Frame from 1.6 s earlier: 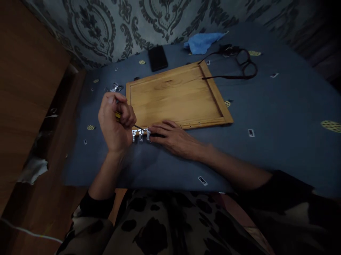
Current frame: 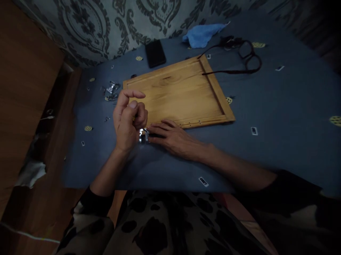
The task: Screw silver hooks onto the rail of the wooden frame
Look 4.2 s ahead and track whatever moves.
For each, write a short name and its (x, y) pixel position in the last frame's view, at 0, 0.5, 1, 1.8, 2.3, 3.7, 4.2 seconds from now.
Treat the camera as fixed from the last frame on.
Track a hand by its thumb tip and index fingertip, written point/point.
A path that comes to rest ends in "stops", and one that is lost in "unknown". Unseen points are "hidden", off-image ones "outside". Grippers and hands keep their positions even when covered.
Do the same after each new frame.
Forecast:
yellow-handled screwdriver: hidden hidden (119, 119) (125, 119) hidden (126, 118) (128, 120)
left hand: (139, 92)/(139, 99) (148, 98)/(148, 103) (108, 87)/(113, 96) (123, 92)/(125, 101) (140, 96)/(142, 104) (124, 89)/(129, 102) (123, 89)/(128, 103)

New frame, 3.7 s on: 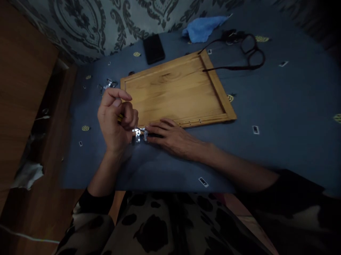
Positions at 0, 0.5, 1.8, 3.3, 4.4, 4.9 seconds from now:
yellow-handled screwdriver: (123, 119) (125, 120) hidden (129, 124) hidden hidden
left hand: (120, 87)/(126, 102) (119, 87)/(125, 103) (142, 98)/(143, 110) (122, 91)/(131, 111) (140, 94)/(140, 105) (135, 93)/(134, 109)

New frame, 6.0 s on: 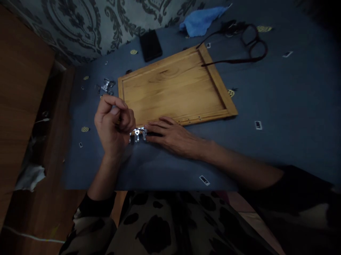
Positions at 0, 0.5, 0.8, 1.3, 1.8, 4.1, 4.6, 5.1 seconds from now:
yellow-handled screwdriver: hidden (124, 123) hidden hidden hidden (170, 160) (169, 144) (174, 134)
left hand: (122, 98)/(123, 111) (124, 95)/(130, 108) (130, 91)/(140, 109) (140, 93)/(143, 112) (133, 90)/(131, 108) unknown
right hand: (154, 140)/(144, 140) (154, 140)/(144, 139) (155, 140)/(143, 139) (154, 141)/(144, 140) (154, 140)/(144, 139) (154, 154)/(155, 154) (155, 145)/(149, 142) (156, 136)/(153, 132)

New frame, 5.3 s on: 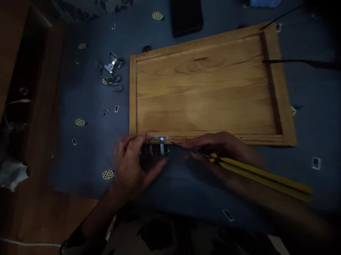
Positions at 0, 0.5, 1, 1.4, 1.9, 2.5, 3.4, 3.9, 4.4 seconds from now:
yellow-handled screwdriver: (234, 166) (206, 120) (162, 120) (159, 119) (161, 114) (158, 117) stops
silver metal hook: (115, 86) (115, 86) (115, 86) (115, 86) (115, 86) (115, 86) (109, 93) (109, 101) (111, 102)
left hand: (162, 155)/(152, 135) (167, 154)/(154, 129) (167, 155)/(152, 130) (133, 148)/(134, 138) (100, 113)/(106, 107) (105, 91)/(115, 83) (103, 97)/(110, 96) (103, 104)/(108, 99) (107, 105)/(108, 101)
right hand: (187, 151)/(188, 145) (192, 135)/(182, 125) (170, 121)/(163, 117) (181, 125)/(173, 121) (181, 116)/(177, 111) (187, 120)/(177, 118) stops

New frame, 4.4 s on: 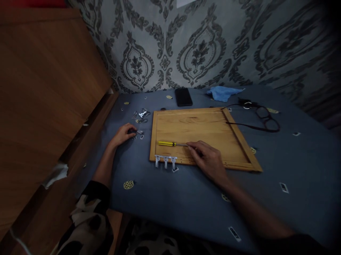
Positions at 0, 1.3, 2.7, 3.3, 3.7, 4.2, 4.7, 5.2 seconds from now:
left hand: (135, 134)/(137, 132) (138, 123)/(139, 123) (140, 124)/(138, 125) (141, 127)/(139, 128) (139, 120)/(139, 119) (144, 118)/(140, 115) (144, 117)/(140, 114) (142, 113)/(140, 114)

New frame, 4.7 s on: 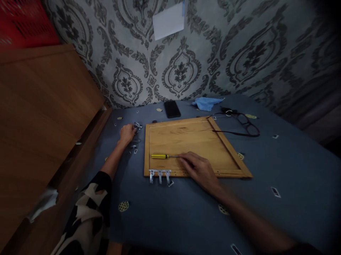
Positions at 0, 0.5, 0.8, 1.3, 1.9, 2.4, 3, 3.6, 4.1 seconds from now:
left hand: (137, 130)/(133, 128) (134, 128)/(133, 128) (133, 127)/(134, 127) (133, 126)/(136, 126) (133, 132)/(134, 133) (134, 128)/(136, 127) (132, 128)/(136, 128) (137, 128)/(135, 126) (135, 124)/(134, 123)

